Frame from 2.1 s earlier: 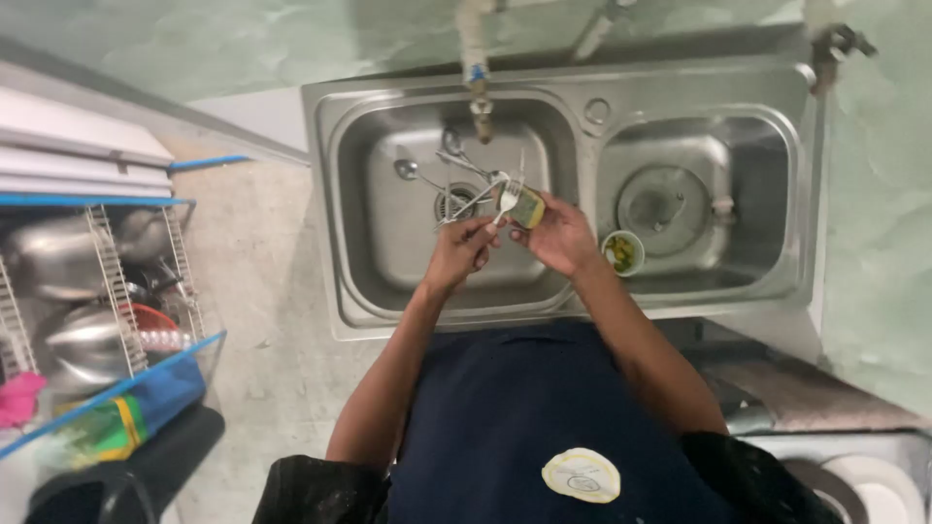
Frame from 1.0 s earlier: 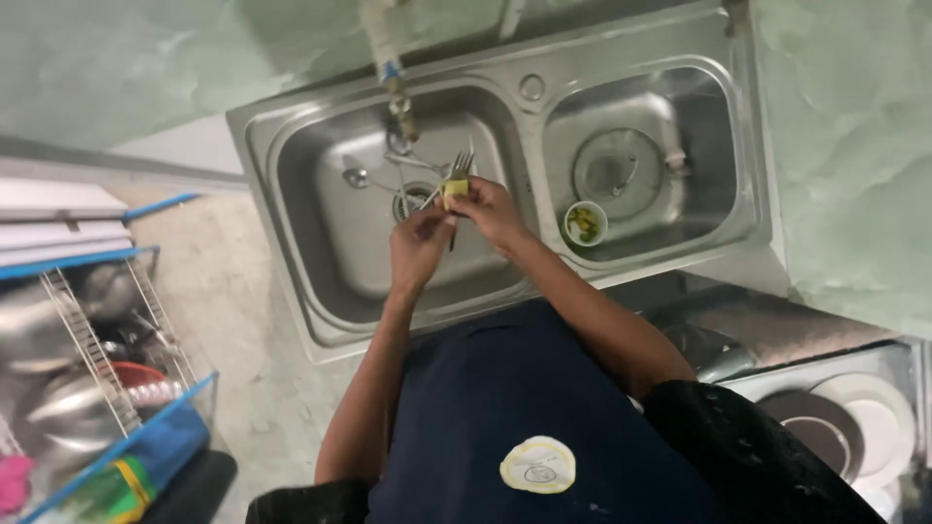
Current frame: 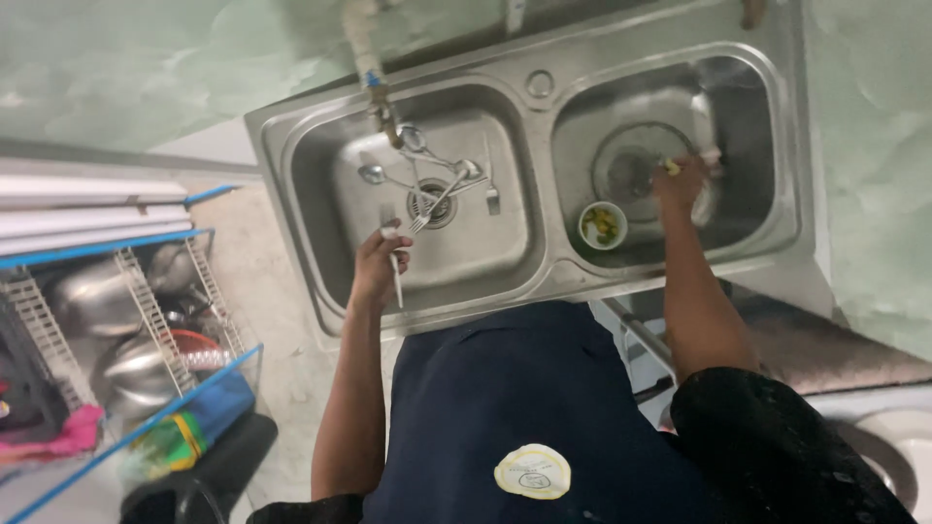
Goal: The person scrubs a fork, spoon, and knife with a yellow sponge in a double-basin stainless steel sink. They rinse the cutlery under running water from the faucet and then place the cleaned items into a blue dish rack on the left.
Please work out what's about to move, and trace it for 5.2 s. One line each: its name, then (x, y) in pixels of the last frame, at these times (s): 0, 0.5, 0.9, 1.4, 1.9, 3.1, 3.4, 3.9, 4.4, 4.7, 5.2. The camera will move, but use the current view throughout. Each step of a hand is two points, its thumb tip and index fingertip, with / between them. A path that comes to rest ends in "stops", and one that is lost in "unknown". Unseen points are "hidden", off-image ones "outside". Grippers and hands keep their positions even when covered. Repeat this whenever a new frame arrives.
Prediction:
yellow sponge: (671, 167) (703, 164) (551, 207) hidden hidden hidden hidden hidden hidden hidden (531, 186)
round glass lid: (645, 172) (662, 150) (505, 199) (417, 232) (450, 211) (428, 201) (440, 200) (434, 202) (434, 203) (429, 201) (459, 185)
metal fork: (393, 259) (390, 239) (363, 244) (417, 253) (445, 243) (428, 230) (455, 227) (450, 232) (446, 236) (445, 236) (440, 226)
metal spoon: (456, 178) (456, 178) (456, 178) (456, 178) (456, 178) (525, 138) stops
left hand: (397, 237)/(400, 223) (395, 235)/(401, 225) (371, 241)/(376, 233) (423, 256)/(409, 249) (456, 247)/(435, 254) (431, 237)/(412, 246) (447, 243)/(440, 237) (441, 245)/(436, 236) (437, 247)/(433, 243) (435, 247)/(430, 244) (458, 235)/(466, 226)
right hand: (656, 170)/(675, 160) (674, 158)/(694, 150) (521, 208)/(538, 197) (454, 259)/(458, 253) (493, 235)/(484, 229) (503, 170)/(506, 160) (529, 146)/(534, 147) (550, 192)/(548, 191) (495, 180)/(489, 169) (489, 184)/(484, 171) (521, 191)/(521, 175)

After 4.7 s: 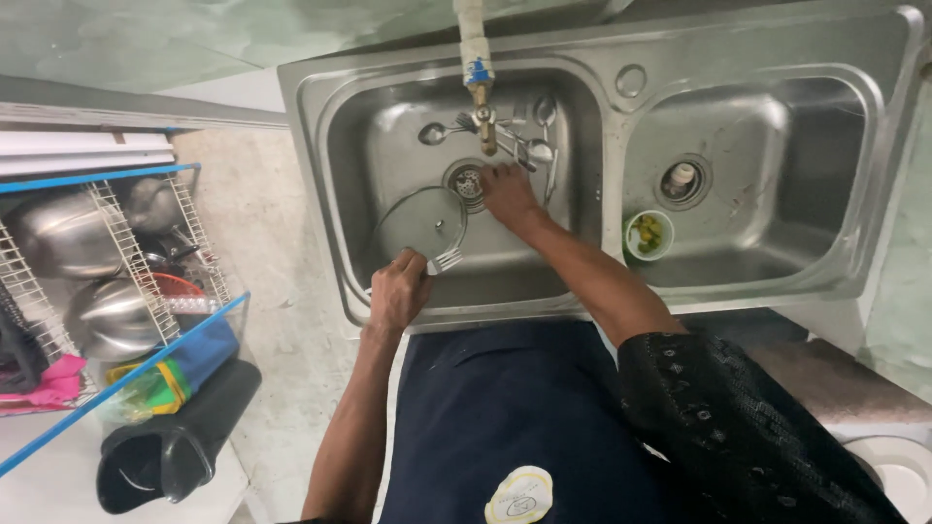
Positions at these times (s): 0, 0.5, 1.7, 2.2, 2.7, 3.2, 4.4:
yellow sponge: hidden (538, 202) (480, 189) (473, 223) (480, 190) (470, 206) hidden
round glass lid: (422, 226) (460, 196) stops
metal fork: (438, 263) (435, 238) (453, 228) (442, 234) (461, 227) stops
left hand: (428, 273)/(422, 272) (455, 248)/(464, 239) (455, 234)/(458, 221) (450, 228)/(450, 215) (458, 233)/(457, 232) (461, 224)/(466, 227) (441, 225)/(427, 194)
right hand: (493, 191)/(489, 176) (526, 207)/(528, 189) (478, 190)/(469, 186) (476, 226)/(470, 203) (472, 189)/(478, 178) (465, 210)/(458, 204) (554, 153)/(548, 140)

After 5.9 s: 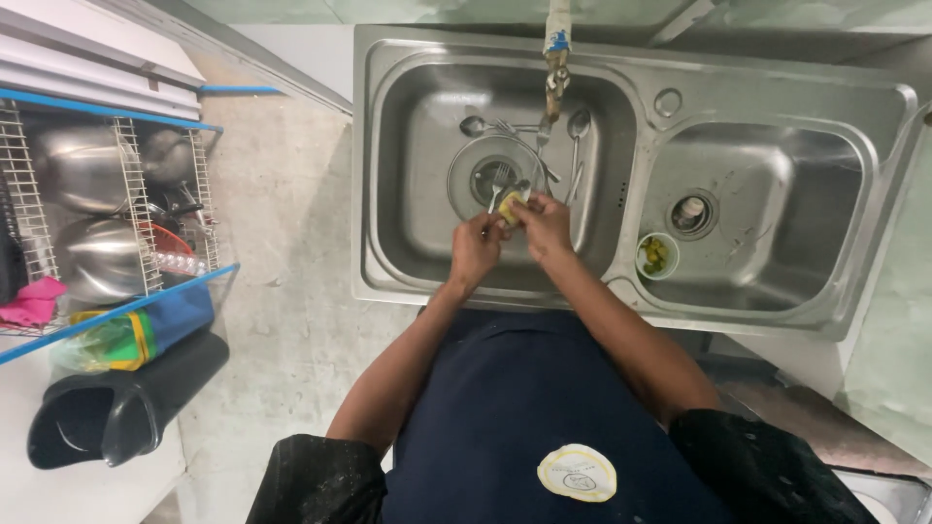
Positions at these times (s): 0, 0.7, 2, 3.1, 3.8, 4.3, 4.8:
yellow sponge: (511, 208) (500, 221) (572, 208) (526, 230) (550, 151) (564, 157) (515, 198)
metal spoon: (508, 205) (485, 225) (488, 174) hidden hidden hidden hidden
metal fork: hidden hidden (562, 194) (519, 212) (517, 241) hidden (521, 268)
left hand: (499, 221)/(504, 225) (471, 224)/(486, 218) (476, 167)/(483, 169) (515, 192)/(518, 196) (491, 206)/(488, 210) (465, 198)/(468, 196) (501, 175)/(503, 160)
right hand: (512, 203)/(514, 195) (503, 227)/(494, 219) (572, 212)/(574, 197) (518, 239)/(513, 220) (539, 166)/(536, 146) (561, 157)/(553, 143) (511, 177)/(502, 181)

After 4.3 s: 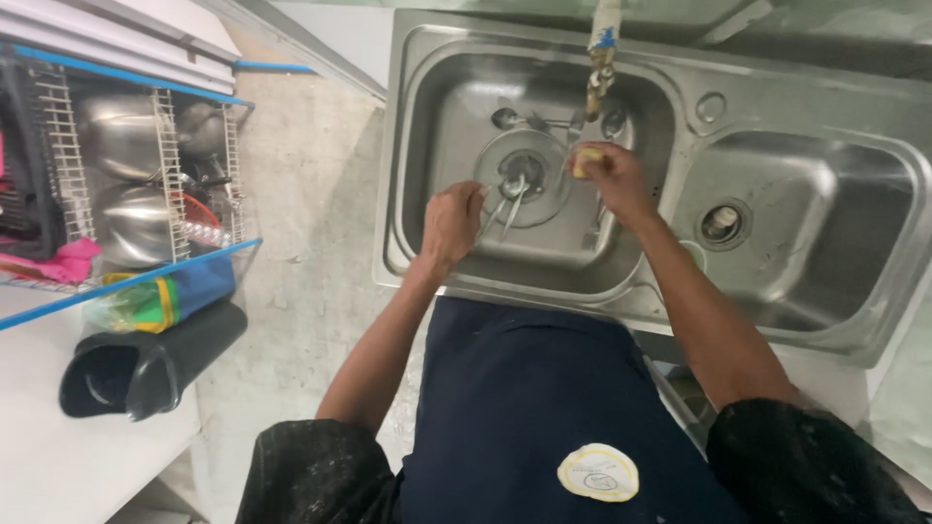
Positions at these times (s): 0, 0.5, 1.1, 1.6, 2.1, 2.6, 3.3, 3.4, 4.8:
yellow sponge: (587, 160) (533, 197) hidden hidden (589, 205) (577, 194) (626, 170) (587, 198) (605, 188)
metal fork: hidden (583, 236) (546, 190) (539, 197) stops
metal fork: (597, 221) (597, 221) (597, 221) (614, 213) (603, 163) (593, 188) (593, 205) (593, 207) (569, 187)
left hand: (485, 192)/(487, 191) (523, 172)/(526, 158) (506, 185)/(507, 160) (502, 195)/(508, 179) (540, 205)/(550, 189) (547, 213)/(558, 234) (554, 227)/(530, 269) (556, 224)/(531, 266) (548, 209)/(540, 250)
right hand: (583, 160)/(576, 145) (532, 176)/(522, 179) (588, 226)/(588, 221) (600, 223)/(597, 221) (592, 198)/(588, 177) (603, 193)/(586, 165) (646, 177)/(630, 147) (605, 205)/(586, 178) (606, 195)/(611, 172)

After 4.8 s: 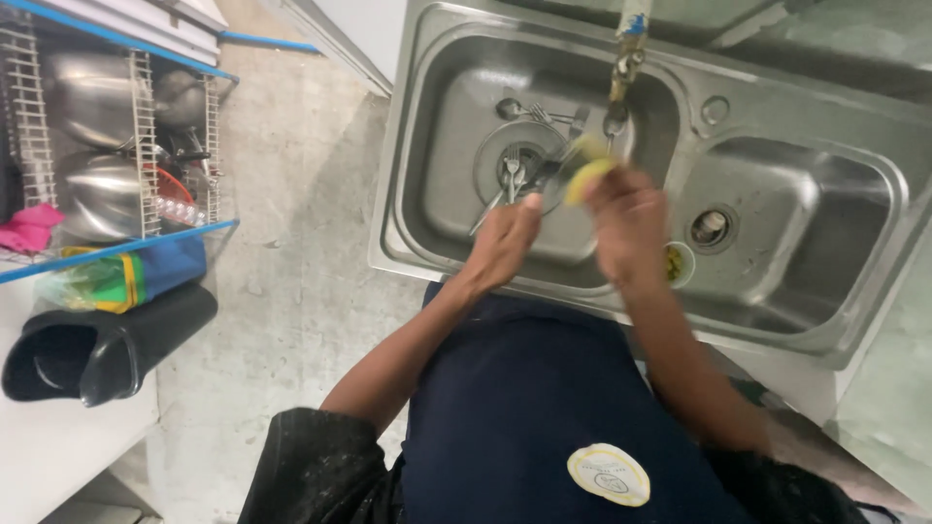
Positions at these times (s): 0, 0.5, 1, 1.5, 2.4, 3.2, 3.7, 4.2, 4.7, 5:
yellow sponge: (587, 175) (525, 192) (590, 166) (589, 173) (585, 191) (693, 119) (656, 146) (619, 173) (607, 171) (595, 174)
metal fork: (545, 178) (520, 202) (502, 191) (493, 187) stops
large metal spoon: (615, 127) (615, 127) (615, 127) (626, 109) (593, 195) hidden hidden hidden hidden hidden
left hand: (529, 198)/(523, 241) (498, 150)/(507, 149) (504, 178)/(505, 170) (489, 215)/(489, 193) (532, 217)/(546, 200) (541, 220)/(565, 206) (519, 228)/(528, 225) (548, 227)/(574, 211) (536, 231)/(557, 214) (500, 248)/(524, 223)
right hand: (588, 182)/(593, 157) (517, 194)/(518, 182) (588, 168)/(593, 158) (602, 151)/(612, 134) (586, 189)/(591, 173) (692, 121)/(714, 90) (563, 225)/(533, 197) (621, 186)/(638, 148) (596, 174)/(606, 139) (570, 231)/(537, 213)

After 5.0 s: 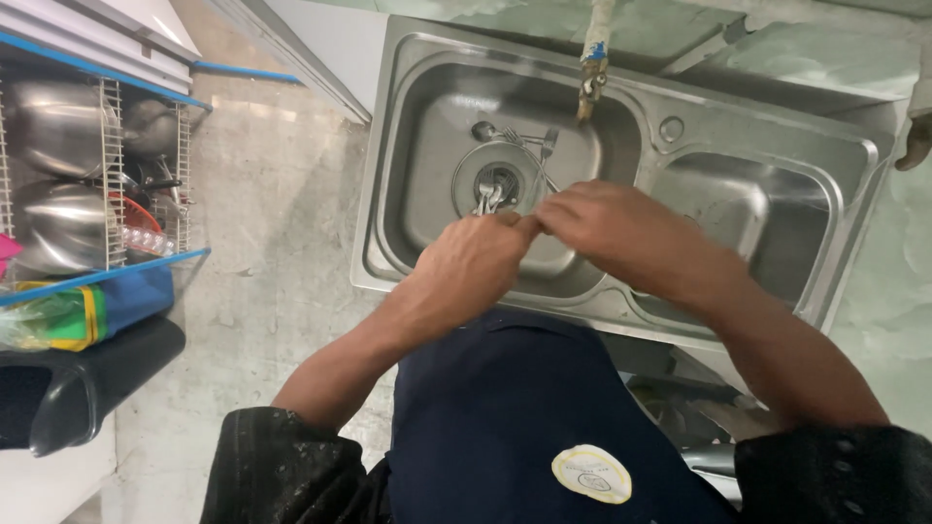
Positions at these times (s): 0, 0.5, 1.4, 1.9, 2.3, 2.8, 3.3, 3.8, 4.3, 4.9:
yellow sponge: (597, 176) (578, 179) (560, 207) (587, 185) (539, 189) (549, 204) (588, 241) (698, 270) (712, 282) (732, 298)
large metal spoon: (558, 191) (548, 191) (532, 144) (514, 185) (506, 191) (517, 200) (455, 194) (505, 187) (512, 171) (514, 181)
small metal spoon: (488, 131) (488, 131) (488, 131) (488, 131) (488, 131) (488, 131) (488, 131) (488, 131) (499, 112) (513, 89)
left hand: (503, 246)/(526, 224) (539, 213)/(549, 204) (507, 115)/(517, 102) (500, 190)/(503, 151) (507, 200)/(509, 177) (518, 208)/(526, 182) (457, 194)/(461, 173) (513, 162)/(513, 151) (514, 164)/(513, 138) (518, 95)/(500, 78)
right hand: (569, 235)/(539, 216) (579, 183)/(565, 167) (554, 210)/(561, 185) (579, 201)/(590, 159) (529, 206)/(521, 166) (533, 222)/(526, 195) (577, 249)/(577, 235) (694, 272)/(702, 264) (664, 241)/(660, 239) (737, 297)/(738, 283)

